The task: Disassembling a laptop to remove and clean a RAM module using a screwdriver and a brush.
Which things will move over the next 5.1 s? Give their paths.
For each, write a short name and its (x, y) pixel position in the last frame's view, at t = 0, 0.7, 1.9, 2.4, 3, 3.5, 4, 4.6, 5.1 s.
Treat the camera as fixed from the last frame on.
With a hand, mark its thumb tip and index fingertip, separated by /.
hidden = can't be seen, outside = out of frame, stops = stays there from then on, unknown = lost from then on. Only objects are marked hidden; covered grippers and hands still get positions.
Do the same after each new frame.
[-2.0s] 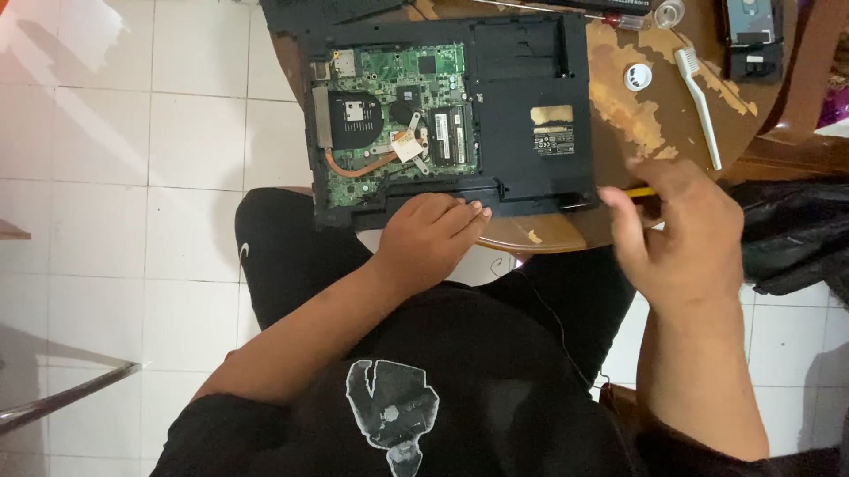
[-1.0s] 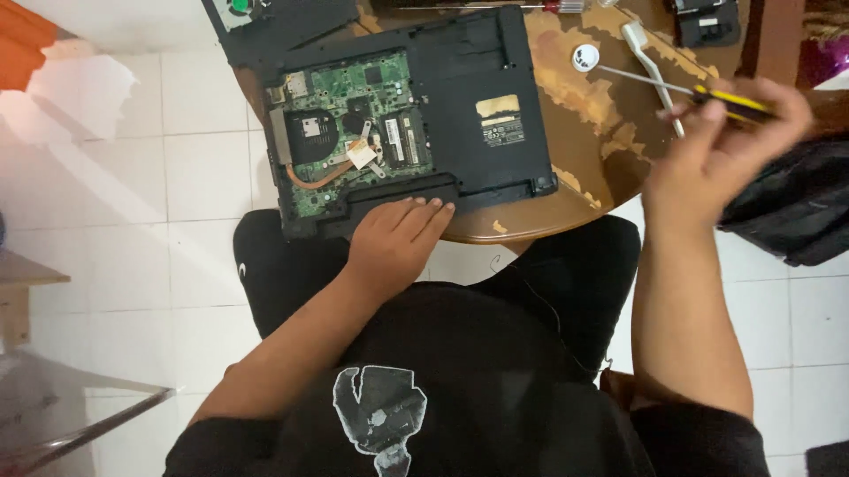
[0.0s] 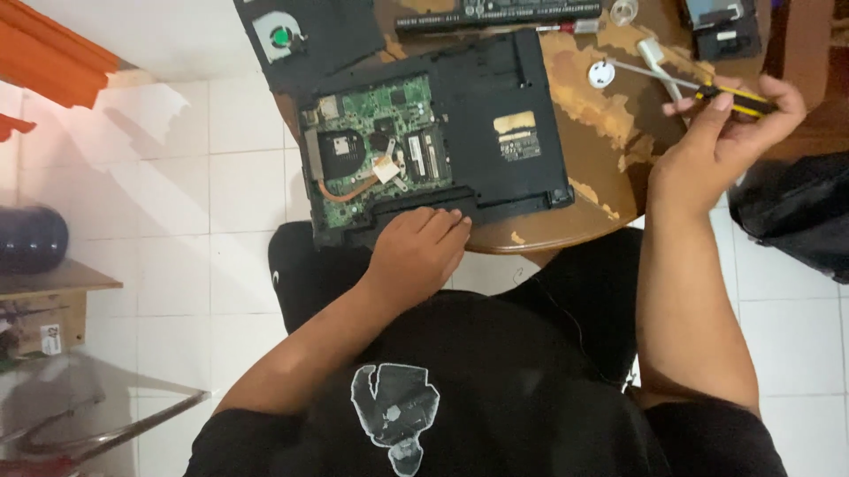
yellow and black screwdriver: (703, 90) (708, 95) (717, 98) (724, 99) (712, 101) (628, 182) (596, 213) (602, 244) (584, 253)
left hand: (463, 234)/(468, 224) (587, 73)/(598, 56) unknown
right hand: (731, 98)/(755, 88) (736, 105)/(767, 93) (742, 100)/(763, 93) (749, 102)/(771, 94) (746, 104)/(774, 93) (666, 172)/(691, 145) (633, 209)/(665, 178) (632, 249)/(682, 226) (613, 261)/(649, 241)

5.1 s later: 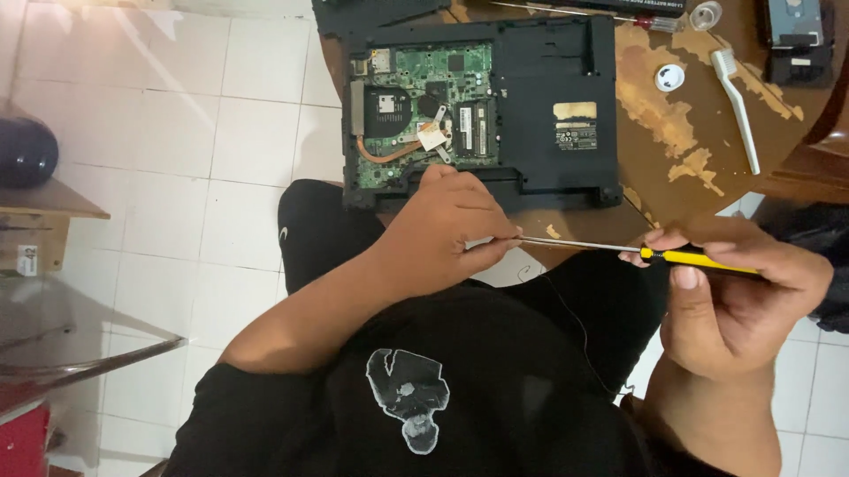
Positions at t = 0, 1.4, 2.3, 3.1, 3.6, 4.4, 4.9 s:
yellow and black screwdriver: (650, 253) (553, 183) (556, 175) (528, 175) (534, 171) (820, 77) (776, 102)
left hand: (514, 238)/(518, 242) (470, 202)/(471, 204) (518, 211)/(521, 187) (525, 200)/(502, 194) (513, 199)/(505, 202) (500, 212)/(512, 201) (509, 210)/(508, 207)
right hand: (681, 266)/(730, 251) (572, 196)/(578, 156) (533, 174)/(574, 168) (535, 173)/(521, 158) (510, 179)/(513, 130) outside (797, 116)/(834, 104)

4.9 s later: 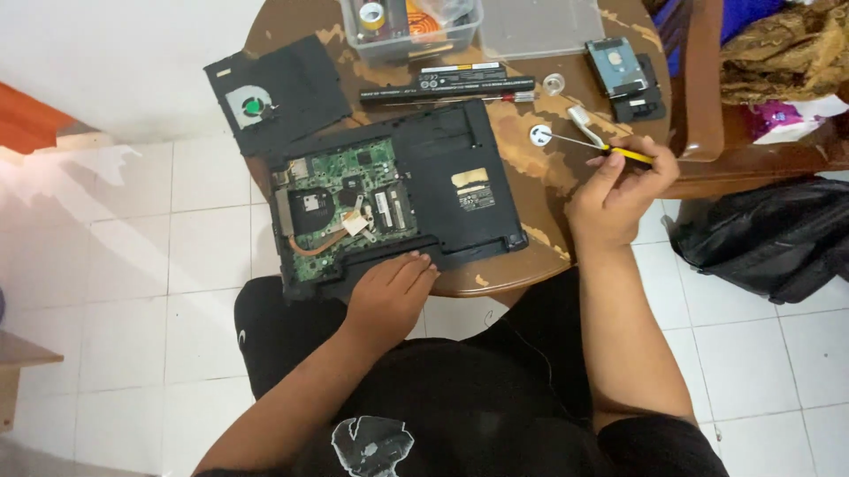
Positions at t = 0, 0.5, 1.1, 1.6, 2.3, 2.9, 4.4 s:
yellow and black screwdriver: (608, 148) (610, 148) (633, 149) (647, 137) (641, 132) stops
left hand: (435, 273)/(433, 271) (433, 276)/(433, 276) (436, 279)/(437, 276) (452, 261)/(440, 274) (559, 143)/(550, 116) (557, 136)/(545, 156) (556, 145)/(561, 133)
right hand: (625, 156)/(646, 143) (628, 154)/(649, 142) (660, 151)/(680, 145) (677, 136)/(686, 137) (678, 131)/(679, 131) stops

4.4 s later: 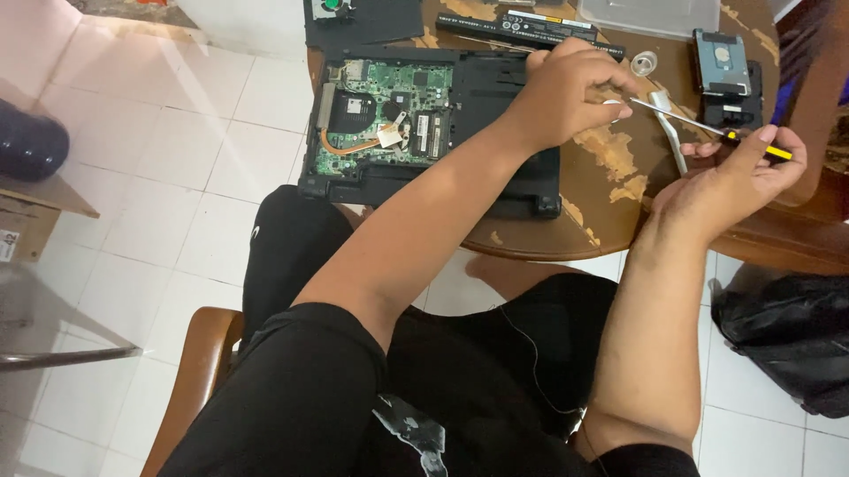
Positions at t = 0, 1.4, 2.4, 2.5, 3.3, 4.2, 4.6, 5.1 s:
yellow and black screwdriver: (726, 134) (719, 134) (719, 134) (720, 135) (540, 177) (419, 165) stops
black laptop with exposed motherboard: (435, 131) (435, 131) (435, 131) (435, 131) (444, 124) (412, 123) (405, 122) (391, 120)
left hand: (629, 108)/(639, 96) (598, 95)/(582, 110) (589, 86)/(615, 83) (581, 70)/(613, 64) (321, 188)/(312, 156) (320, 198)/(344, 190) stops
right hand: (771, 134)/(771, 137) (764, 133)/(785, 132) (754, 143)/(788, 128) (754, 141)/(787, 128) (554, 171)/(563, 165) (437, 165)/(436, 131) (440, 165)/(439, 129) (438, 170)/(441, 138)

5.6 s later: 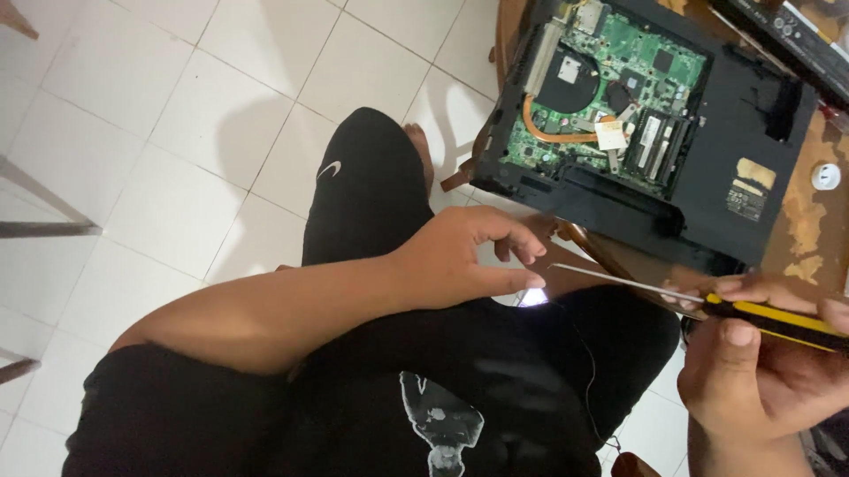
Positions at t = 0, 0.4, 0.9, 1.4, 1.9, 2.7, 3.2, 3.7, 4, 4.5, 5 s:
yellow and black screwdriver: (710, 303) (681, 302) (687, 293) (736, 260) (708, 223) (693, 217) (683, 218) (688, 218) (674, 210) (684, 220) (719, 215)
black laptop with exposed motherboard: (642, 133) (642, 133) (642, 133) (642, 133) (632, 130) (630, 129) (634, 130) (633, 131) (638, 131) (638, 131) (665, 131)
left hand: (536, 286)/(539, 261) (527, 271)/(536, 262) (529, 276)/(539, 266) (519, 260)/(504, 261) (506, 203)/(509, 182) (504, 184)/(498, 200) (501, 178)/(491, 205) (502, 178)/(492, 201) (502, 178)/(493, 198) (502, 181)/(495, 196) (501, 176)/(494, 208)
right hand: (737, 323)/(813, 311) (709, 324)/(780, 315) (717, 307)/(782, 296) (767, 272)/(777, 253) (734, 227)/(795, 191) (702, 224)/(769, 186) (720, 210)/(737, 185) (720, 206)/(718, 170) (721, 203)/(710, 168) (731, 222)/(709, 180) (713, 218)/(768, 173)

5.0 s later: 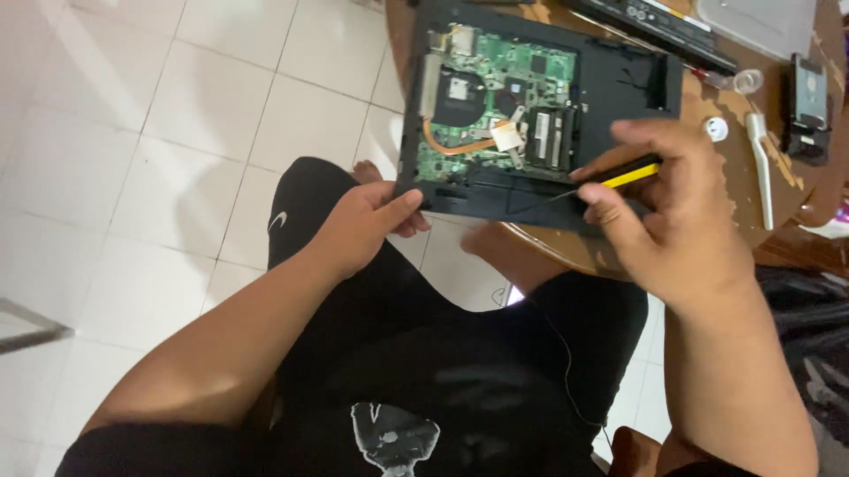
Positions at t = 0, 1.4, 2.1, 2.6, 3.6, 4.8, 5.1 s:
yellow and black screwdriver: (592, 184) (844, 157) (842, 171) (841, 167) outside outside outside
black laptop with exposed motherboard: (540, 122) (542, 134) (531, 135) (537, 137) (579, 175) stops
left hand: (417, 192)/(423, 221) (405, 190)/(415, 199) (394, 191)/(403, 196) (405, 192)/(413, 191) (659, 397)/(652, 330) (585, 234)/(599, 223) (574, 213)/(597, 200)
right hand: (589, 188)/(615, 140) outside outside outside outside outside outside

